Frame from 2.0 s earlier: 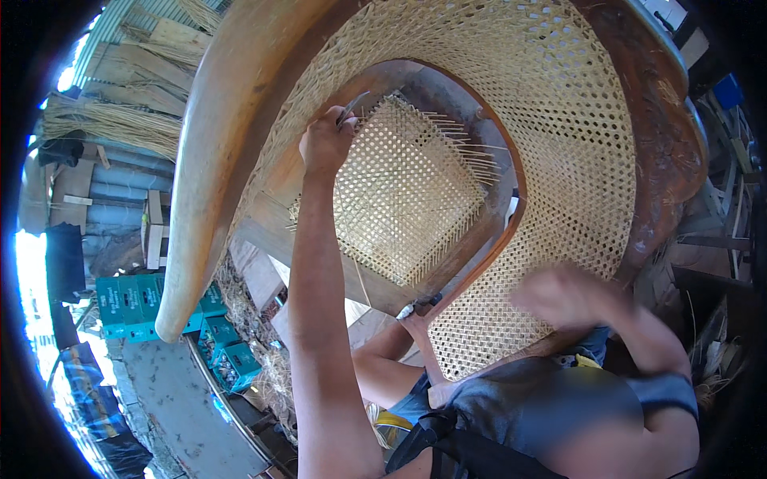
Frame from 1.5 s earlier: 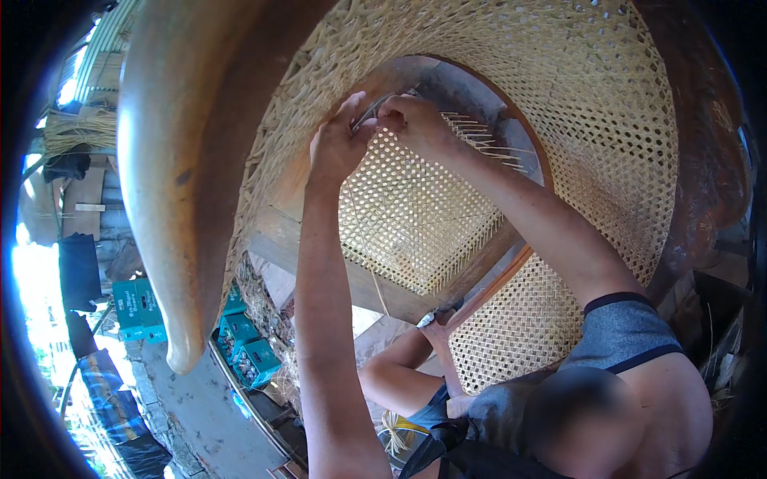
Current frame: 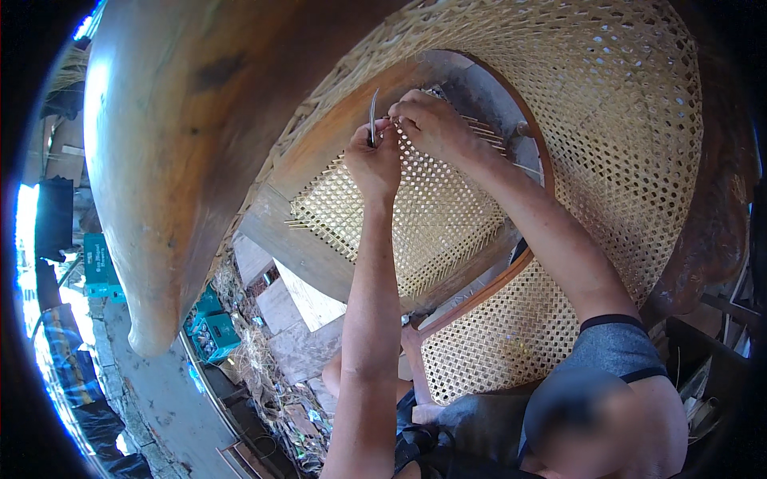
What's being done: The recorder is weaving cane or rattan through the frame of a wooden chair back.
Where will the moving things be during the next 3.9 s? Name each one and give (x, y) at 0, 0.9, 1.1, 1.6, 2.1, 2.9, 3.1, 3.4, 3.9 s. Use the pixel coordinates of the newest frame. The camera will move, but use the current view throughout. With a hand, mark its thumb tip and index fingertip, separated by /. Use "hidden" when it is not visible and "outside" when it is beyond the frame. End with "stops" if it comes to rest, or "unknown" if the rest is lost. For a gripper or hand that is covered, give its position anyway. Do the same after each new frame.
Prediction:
curved metal weaving tool with blue-grey handle: (372, 127) (378, 112) (380, 112) (373, 107) (367, 174) (389, 238) (394, 243) (400, 245) (411, 197)
long cane strand: (393, 204) (400, 194) (402, 195) (393, 197) (384, 242) (397, 252) (401, 256) (405, 259) (413, 253)
left hand: (388, 125)/(387, 125) (391, 109)/(387, 124) (392, 110)/(387, 126) (388, 114)/(377, 119) (389, 176)/(381, 185) (408, 237)/(400, 246) (411, 243)/(404, 253) (417, 248)/(409, 257) (432, 202)/(421, 215)
right hand: (405, 122)/(396, 114) (408, 128)/(394, 111) (407, 125)/(394, 109) (414, 123)/(402, 107) (406, 122)/(399, 113) (405, 109)/(408, 108) (408, 115)/(406, 106) (413, 125)/(403, 110) (434, 162)/(428, 167)

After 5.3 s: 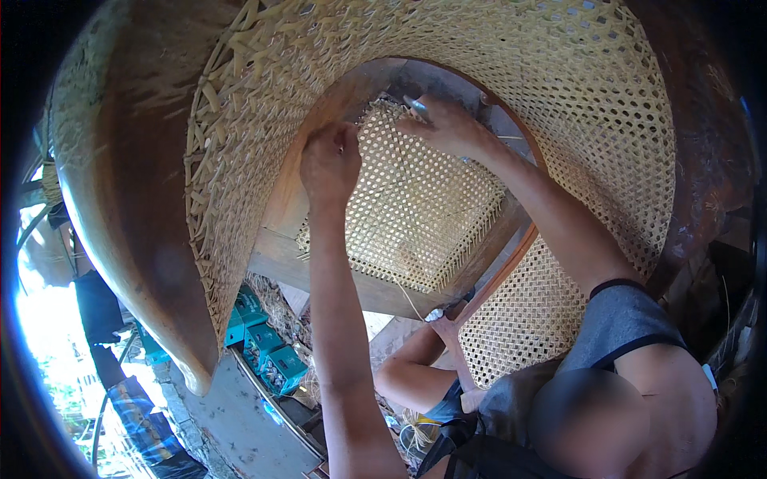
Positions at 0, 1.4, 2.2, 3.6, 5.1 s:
curved metal weaving tool with blue-grey handle: (422, 110) hidden (418, 134) (427, 140) (434, 147)
long cane strand: (381, 234) (378, 227) (402, 226) (391, 222) (397, 221)
left hand: (354, 131)/(352, 132) (344, 114)/(335, 120) (358, 114)/(353, 113) (371, 114)/(366, 110) (372, 108)/(369, 109)
right hand: (406, 116)/(421, 116) (385, 121)/(397, 128) (392, 134)/(398, 145) (401, 138)/(408, 143) (402, 119)/(406, 127)

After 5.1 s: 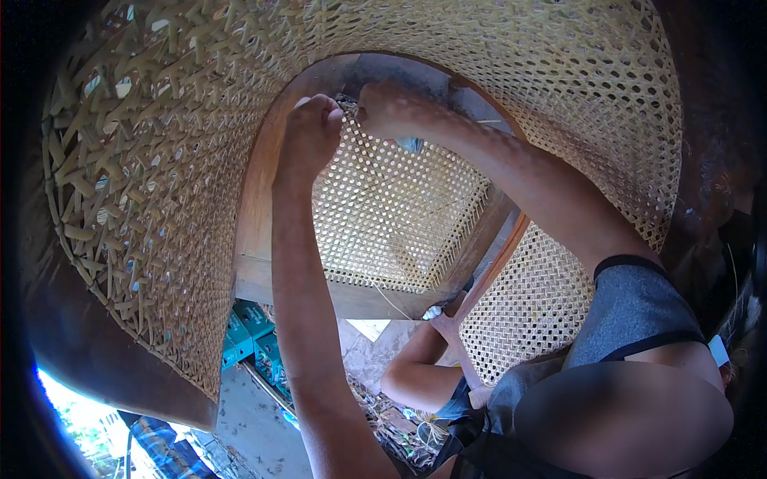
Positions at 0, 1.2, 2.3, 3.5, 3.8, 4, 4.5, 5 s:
curved metal weaving tool with blue-grey handle: (407, 143) (417, 157) (411, 166) (441, 149) (422, 109) (408, 83) (408, 83) (387, 92)
long cane strand: (378, 228) (374, 226) (369, 228) (365, 229) (360, 237) stops
left hand: (333, 111)/(330, 112) (355, 105)/(356, 111) (348, 105)/(351, 110) (351, 117)/(350, 110) (319, 137)/(312, 135) (323, 120)/(309, 135) (320, 127)/(304, 147) (316, 130)/(300, 150)
right hand: (368, 117)/(374, 124) (380, 123)/(393, 142) (366, 120)/(377, 127) (388, 99)/(407, 118) (399, 87)/(409, 102) (389, 93)/(396, 91) (385, 93)/(397, 95) (376, 102)/(386, 101)

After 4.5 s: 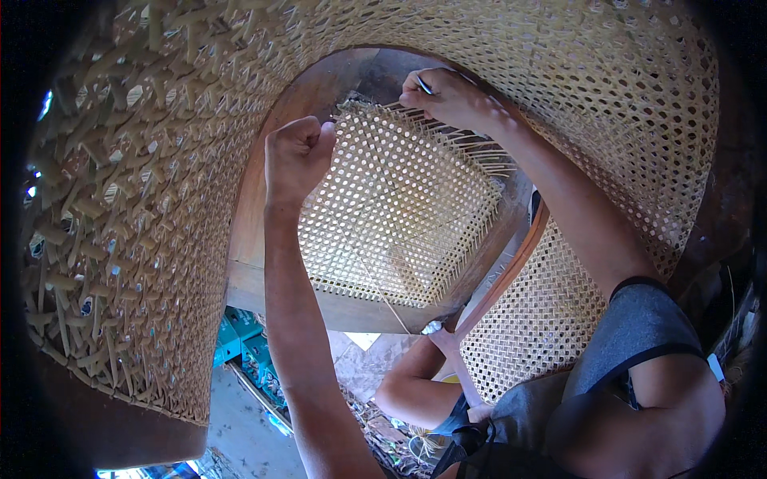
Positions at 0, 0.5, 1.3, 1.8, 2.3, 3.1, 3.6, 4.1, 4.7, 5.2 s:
curved metal weaving tool with blue-grey handle: (424, 86) (401, 94) (606, 319) (360, 226) (303, 118) (291, 124) (298, 124) (290, 131) (294, 131) hidden
yellow-handled cutters: hidden hidden (653, 354) (628, 339) (639, 338) (681, 365) (379, 195) (380, 155) (362, 113) (372, 117)
long cane strand: (356, 245) (359, 244) (393, 278) (393, 278) (376, 259) (364, 275) (363, 277) (362, 277) (338, 177) (332, 139)
left hand: (327, 126)/(308, 147) (323, 129)/(304, 150) (595, 357)/(598, 308) (397, 219)/(389, 215) (315, 125)/(297, 127) (303, 124)/(300, 138) (307, 134)/(308, 147) (303, 131)/(306, 144) (301, 127)/(303, 138) (305, 124)/(300, 134)
right hand: (399, 95)/(411, 97) (389, 103)/(399, 103) (591, 331)/(583, 323) (612, 373)/(610, 353) (618, 364)/(613, 351) (677, 386)/(676, 371) (344, 184)/(345, 182) (339, 151)/(351, 149) (331, 112)/(344, 99) (332, 110)/(347, 99)

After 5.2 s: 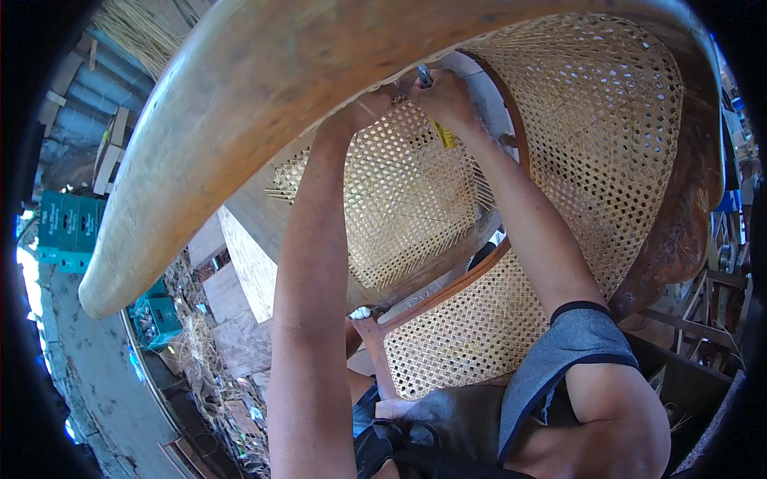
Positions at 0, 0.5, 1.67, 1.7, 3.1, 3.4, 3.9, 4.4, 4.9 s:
curved metal weaving tool with blue-grey handle: hidden hidden hidden hidden (484, 350) (529, 354) (490, 209) (447, 142) (449, 149)
yellow-handled cutters: (436, 110) (427, 93) (422, 106) (422, 105) (520, 388) (537, 402) (537, 402) hidden hidden
long cane strand: (366, 110) (349, 122) (341, 127) (341, 127) (382, 347) (376, 347) (365, 197) (348, 163) (344, 170)
left hand: (399, 78)/(382, 82) (404, 79)/(391, 80) (395, 75)/(386, 77) (396, 75)/(387, 76) (472, 357)/(479, 344) (533, 364)/(534, 356) (422, 208)/(426, 202) (408, 84)/(402, 85) (407, 89)/(407, 86)
right hand: (413, 85)/(424, 87) (413, 90)/(421, 87) (418, 108)/(417, 94) (418, 108)/(416, 93) (529, 399)/(526, 381) (564, 365)/(567, 339) (473, 173)/(473, 190) (424, 106)/(433, 132) (427, 104)/(429, 127)

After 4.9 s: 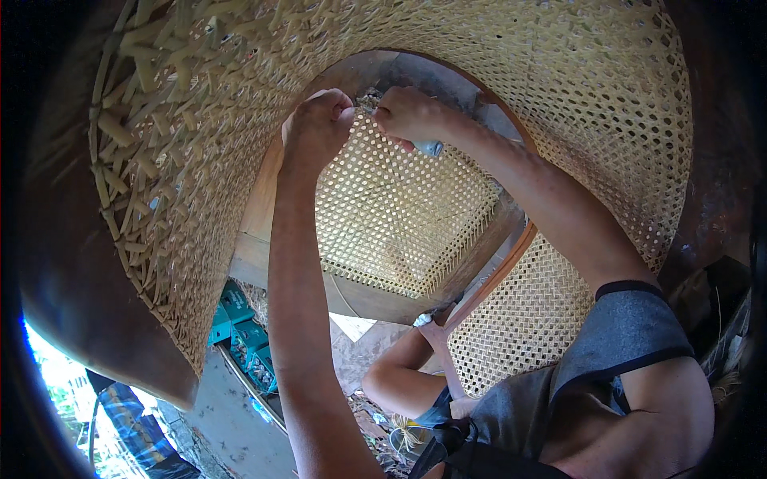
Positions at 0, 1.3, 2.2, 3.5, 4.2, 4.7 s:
curved metal weaving tool with blue-grey handle: (423, 145) (440, 147) (436, 144) (430, 126) (419, 101) (407, 94)
long cane strand: (360, 192) (384, 188) (385, 193) (384, 195) (386, 194) (381, 204)
left hand: (346, 112)/(345, 108) (366, 99)/(366, 98) (356, 103)/(355, 101) (365, 99)/(363, 96) (348, 110)/(351, 98) (343, 108)/(341, 102)
right hand: (374, 113)/(391, 134) (393, 112)/(409, 126) (395, 116)/(396, 122) (405, 127)/(403, 133) (405, 104)/(421, 116) (407, 107)/(412, 105)

